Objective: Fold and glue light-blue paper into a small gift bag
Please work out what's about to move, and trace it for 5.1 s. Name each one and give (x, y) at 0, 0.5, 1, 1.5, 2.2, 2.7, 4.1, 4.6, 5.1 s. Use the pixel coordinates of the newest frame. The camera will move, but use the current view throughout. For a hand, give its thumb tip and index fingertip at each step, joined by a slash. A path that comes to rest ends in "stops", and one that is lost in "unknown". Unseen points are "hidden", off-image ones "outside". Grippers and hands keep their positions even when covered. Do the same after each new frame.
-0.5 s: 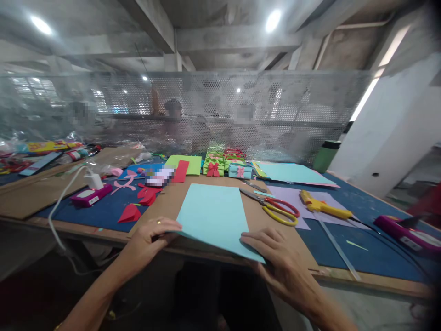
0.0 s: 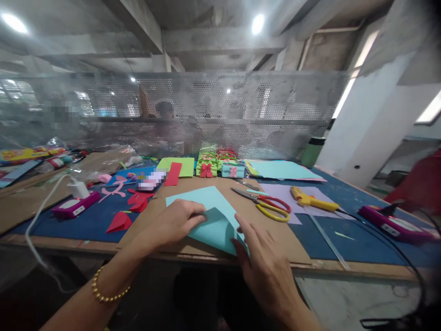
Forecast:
light-blue paper sheet: (210, 218) (221, 212) (220, 217) stops
left hand: (204, 216)/(201, 224) (214, 199)/(208, 202) (217, 202)/(214, 202) (217, 202)/(215, 202) (219, 204)/(215, 203) (218, 205)/(213, 203) (217, 204)/(217, 201) stops
right hand: (237, 240)/(235, 216) (262, 231)/(262, 214) (259, 253)/(258, 234) (261, 258)/(258, 237) (270, 268)/(264, 248) (270, 273)/(263, 251) unknown

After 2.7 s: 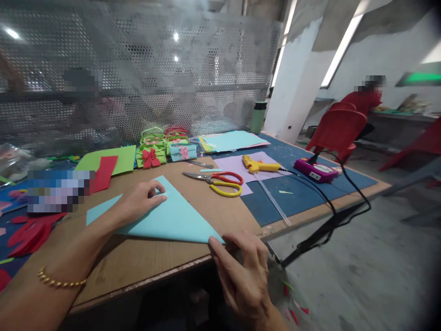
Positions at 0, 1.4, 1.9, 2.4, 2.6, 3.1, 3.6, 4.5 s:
light-blue paper sheet: (164, 216) (169, 214) (171, 213) (173, 208) (175, 209) (177, 205) (158, 189) (122, 174)
left hand: (166, 196)/(162, 195) (164, 196)/(166, 192) (165, 196)/(167, 193) (166, 198)/(168, 191) (166, 197)/(169, 190) (168, 193)/(166, 184) (108, 159)/(106, 154) outside/(38, 188)

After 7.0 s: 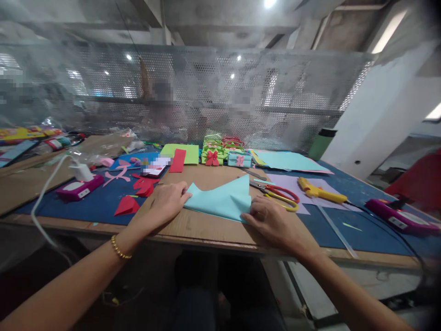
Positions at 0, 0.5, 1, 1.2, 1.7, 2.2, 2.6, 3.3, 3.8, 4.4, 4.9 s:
left hand: (189, 193)/(185, 198) (190, 195)/(184, 199) (189, 195)/(190, 191) (192, 196)/(194, 200) (204, 206)/(195, 198) (203, 207)/(196, 197) (203, 208)/(197, 198) (217, 230)/(215, 215) (223, 241)/(216, 212) (226, 249)/(213, 214) (206, 234)/(188, 208)
right hand: (245, 213)/(257, 223) (244, 214)/(257, 222) (244, 215)/(254, 223) (245, 215)/(254, 223) (246, 214)/(254, 223) (247, 217)/(254, 221) (241, 217)/(223, 214) (235, 227)/(220, 216) (233, 230)/(219, 216) (233, 231)/(218, 219) (236, 226)/(218, 221)

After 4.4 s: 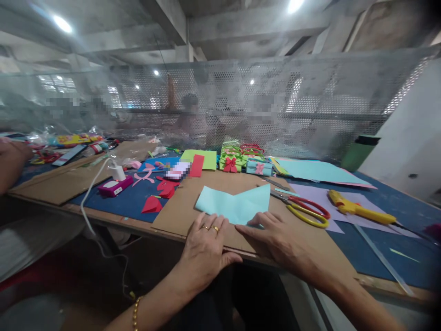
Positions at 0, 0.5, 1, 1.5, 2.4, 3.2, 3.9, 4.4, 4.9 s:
small metal knife: (278, 185) (278, 185) (278, 185) (278, 185) (278, 185) (278, 185) (275, 179) (280, 200) (308, 177)
small light-blue gift bag with pink bow: (259, 167) (259, 167) (259, 167) (259, 167) (259, 167) (259, 167) (259, 167) (280, 188) (284, 187)
left hand: (243, 260)/(230, 222) (223, 241)/(205, 213) (234, 247)/(233, 220) (238, 254)/(233, 220) (224, 257)/(207, 212) (217, 253)/(215, 216) (231, 265)/(219, 218) (228, 263)/(220, 218) (225, 260)/(221, 218)
right hand: (251, 241)/(236, 228) (254, 237)/(236, 229) (252, 241)/(234, 227) (276, 245)/(264, 247) (244, 262)/(241, 232) (260, 272)/(265, 251) (274, 187)/(277, 180) (301, 205)/(298, 213) (316, 189)/(318, 190)

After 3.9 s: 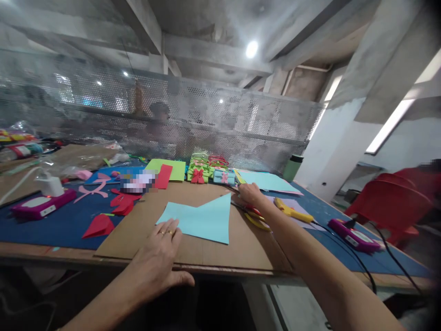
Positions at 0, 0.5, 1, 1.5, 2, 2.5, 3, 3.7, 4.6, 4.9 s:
small metal knife: (236, 189) (238, 209) (258, 187) (245, 195) (238, 170) (222, 167) (226, 156) (242, 129) (276, 98) (286, 87)
small light-blue gift bag with pink bow: (224, 177) (238, 199) (242, 197) (240, 199) (239, 181) (224, 179) (223, 178) (223, 178) (225, 183) (225, 184)
left hand: (192, 282)/(183, 232) (190, 280)/(184, 231) (187, 278)/(184, 232) (187, 278)/(185, 232) (185, 265)/(184, 231) (168, 243)/(182, 230) (168, 244)/(182, 232) (167, 243)/(185, 227) (180, 247)/(184, 229) (177, 250)/(184, 229)
right hand: (235, 196)/(238, 190) (254, 212)/(252, 219) (265, 197)/(266, 198) (249, 198)/(253, 196) (243, 173)/(244, 169) (225, 169)/(226, 165) (228, 155)/(230, 152) (241, 132)/(246, 135) (268, 110)/(265, 114) (281, 103)/(275, 104)

